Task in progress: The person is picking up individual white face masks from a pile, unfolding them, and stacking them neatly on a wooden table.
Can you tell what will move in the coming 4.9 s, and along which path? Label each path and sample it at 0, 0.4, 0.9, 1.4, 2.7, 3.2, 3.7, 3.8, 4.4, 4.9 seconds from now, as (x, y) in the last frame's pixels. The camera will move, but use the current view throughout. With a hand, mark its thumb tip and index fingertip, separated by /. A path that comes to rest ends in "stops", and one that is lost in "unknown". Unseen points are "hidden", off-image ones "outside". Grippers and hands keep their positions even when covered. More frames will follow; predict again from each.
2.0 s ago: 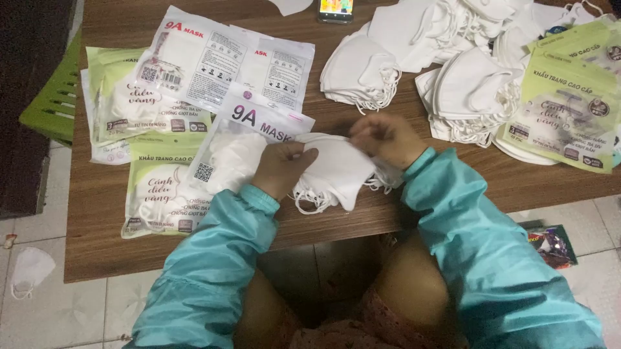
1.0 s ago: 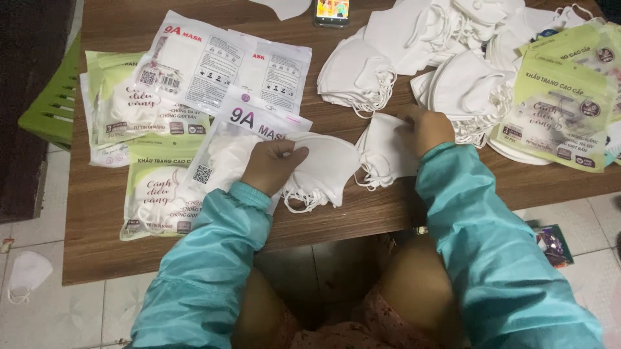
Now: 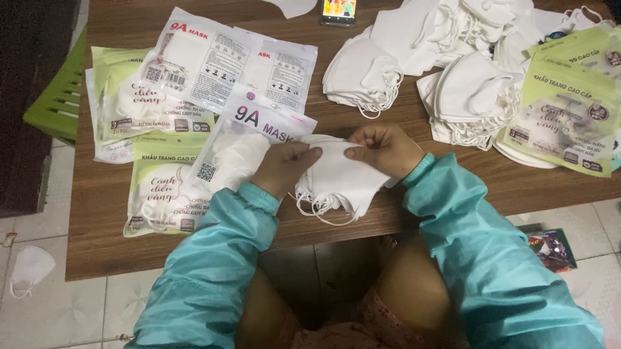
stack of white face masks: (328, 174) (329, 176) (326, 173) (324, 173) (328, 177) (322, 185) (333, 180) (334, 179) (369, 161) (387, 165)
white folded face mask: (344, 177) (343, 179) (333, 171) (330, 170) hidden hidden hidden hidden hidden hidden
white folded face mask: hidden hidden (387, 153) (392, 127) (333, 172) (329, 178) hidden hidden hidden hidden
white folded face mask: hidden hidden hidden (392, 165) (385, 153) (396, 139) (338, 173) (337, 171) hidden hidden
left hand: (316, 151)/(316, 156) (318, 151)/(316, 155) (311, 150)/(310, 156) (309, 150)/(309, 157) (310, 151)/(313, 158) (306, 158)/(304, 163) (314, 154)/(315, 161) (320, 160)/(317, 161) (340, 146)/(340, 149) (362, 154)/(357, 156)
right hand: (349, 157)/(349, 150) (345, 160)/(347, 151) (396, 154)/(404, 135) (409, 117)/(413, 107) (389, 146)/(395, 132) (411, 142)/(416, 132) (349, 167)/(352, 160) (346, 167)/(349, 161) (447, 93)/(463, 57) (457, 79)/(467, 35)

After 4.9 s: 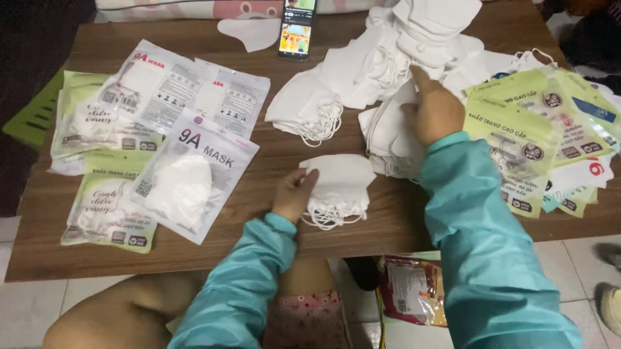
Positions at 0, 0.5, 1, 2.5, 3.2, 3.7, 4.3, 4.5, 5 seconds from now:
stack of white face masks: (339, 186) (356, 183) (355, 186) (334, 182) (334, 182) (334, 182) (331, 188) (331, 190) (325, 193)
stack of white face masks: hidden (424, 123) (416, 122) (294, 226) (281, 228) (281, 232) (282, 211) (283, 207) (283, 212)
white folded face mask: hidden hidden hidden (297, 222) (327, 219) (284, 229) hidden hidden hidden
left hand: (318, 174)/(317, 176) (332, 170)/(333, 172) (334, 177)/(333, 177) (262, 223)/(275, 215) (256, 219)/(268, 220) (267, 228)/(268, 216) (266, 206)/(275, 194) (267, 205)/(274, 194) (274, 205)/(276, 197)
right hand: (406, 109)/(414, 70) (439, 114)/(447, 103) (445, 102)/(452, 92) (326, 218)/(334, 206) (361, 213)/(362, 211) (310, 220)/(313, 214) (339, 186)/(359, 162) (351, 189)/(369, 168) (359, 190)/(379, 169)

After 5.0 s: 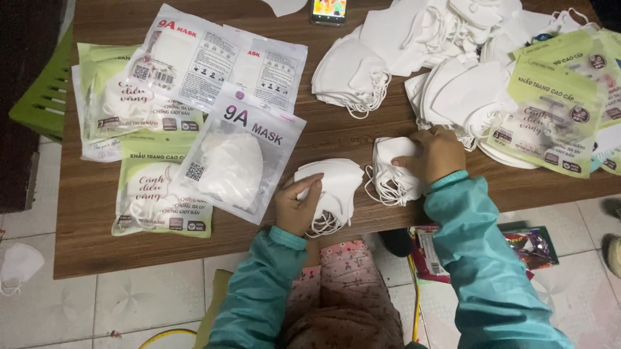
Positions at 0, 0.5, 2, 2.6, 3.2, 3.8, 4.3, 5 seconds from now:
white folded face mask: (398, 161) (408, 159) (339, 190) hidden hidden hidden hidden hidden
white folded face mask: hidden hidden (401, 162) (384, 198) (333, 196) (338, 190) hidden hidden
white folded face mask: hidden hidden hidden hidden hidden (400, 165) (405, 158) (340, 194)
left hand: (320, 183)/(322, 175) (319, 180)/(322, 174) (314, 179)/(320, 182) (315, 180)/(319, 179) (315, 179)/(323, 189) (314, 178)/(320, 180) (311, 180)/(318, 180) (297, 175)/(314, 185)
right hand: (395, 163)/(414, 139) (431, 136)/(429, 130) (420, 148)/(423, 143) (391, 176)/(395, 160) (341, 177)/(341, 169) (402, 167)/(421, 141) (428, 147)/(431, 141) (352, 173)/(353, 165)

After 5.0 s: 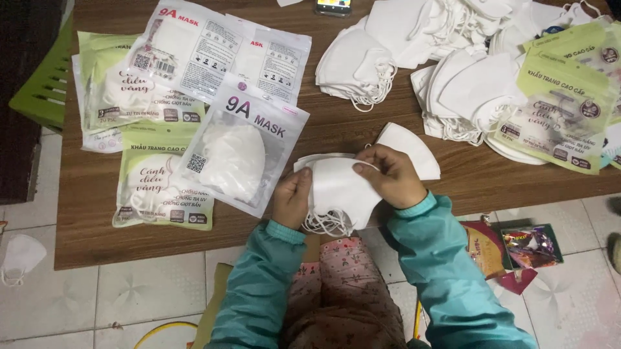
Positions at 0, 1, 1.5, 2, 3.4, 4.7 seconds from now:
stack of white face masks: (328, 192) (335, 188) (336, 188) (335, 189) (337, 216) (338, 189)
left hand: (301, 169)/(317, 180) (316, 177)/(317, 172) (317, 177)/(320, 173) (316, 177)/(318, 173) (304, 188)/(322, 192) (311, 189)/(317, 170)
right hand: (356, 169)/(357, 160) (406, 163)/(426, 140) (424, 162)/(440, 134) (432, 151)/(439, 138) (343, 213)/(348, 191) (336, 208)/(348, 181)

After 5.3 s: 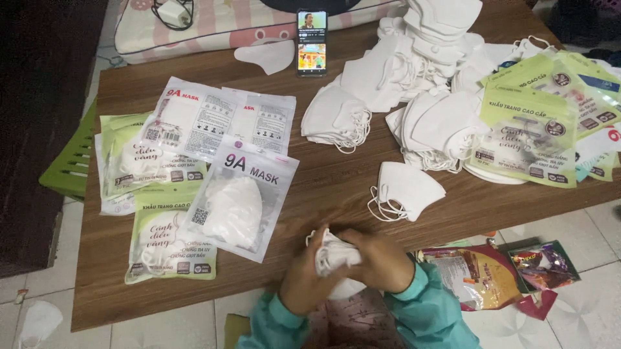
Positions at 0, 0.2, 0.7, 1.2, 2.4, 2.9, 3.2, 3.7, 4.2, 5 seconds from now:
stack of white face masks: (337, 260) (334, 256) (320, 232) (320, 232) (321, 234) (323, 236) stops
left hand: (346, 267)/(324, 224) (316, 241)/(320, 234) (297, 216)/(309, 214) (300, 213)/(312, 210) (297, 217)/(311, 215) (299, 217)/(312, 216) stops
right hand: (345, 276)/(339, 243) (350, 241)/(356, 200) (343, 237)/(345, 211) (345, 235)/(349, 204) (341, 234)/(344, 216) (335, 241)/(337, 221) (338, 237)/(343, 209) (334, 240)/(336, 218) (337, 237)/(336, 218) (339, 236)/(337, 217)

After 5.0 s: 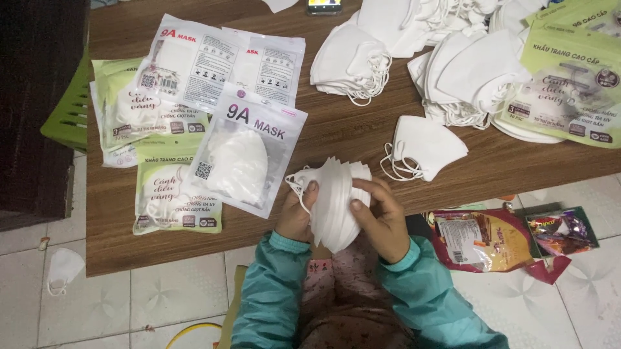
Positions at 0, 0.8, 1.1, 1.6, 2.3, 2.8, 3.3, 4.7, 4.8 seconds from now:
stack of white face masks: (337, 203) (337, 202) (337, 203) (337, 202) (386, 142) (365, 170) (308, 175) (238, 186) (206, 197)
green mask packaging pouch: (571, 89) (571, 89) (571, 89) (571, 89) (571, 89) (571, 89) (574, 88) (388, 140) (327, 159)
left hand: (312, 181)/(324, 182) (312, 179)/(326, 182) (311, 179)/(325, 182) (314, 177)/(327, 179) (346, 150)/(316, 131) (356, 201)/(353, 185) (307, 198)/(295, 187) (260, 209)/(248, 205) (229, 221)/(229, 239)
right hand: (352, 202)/(350, 181) (347, 203)/(351, 178) (351, 200)/(348, 179) (352, 199)/(349, 179) (431, 142)/(470, 107) (389, 192)/(407, 168) (568, 144)/(570, 126) (390, 171)/(379, 156) (322, 187)/(317, 174)

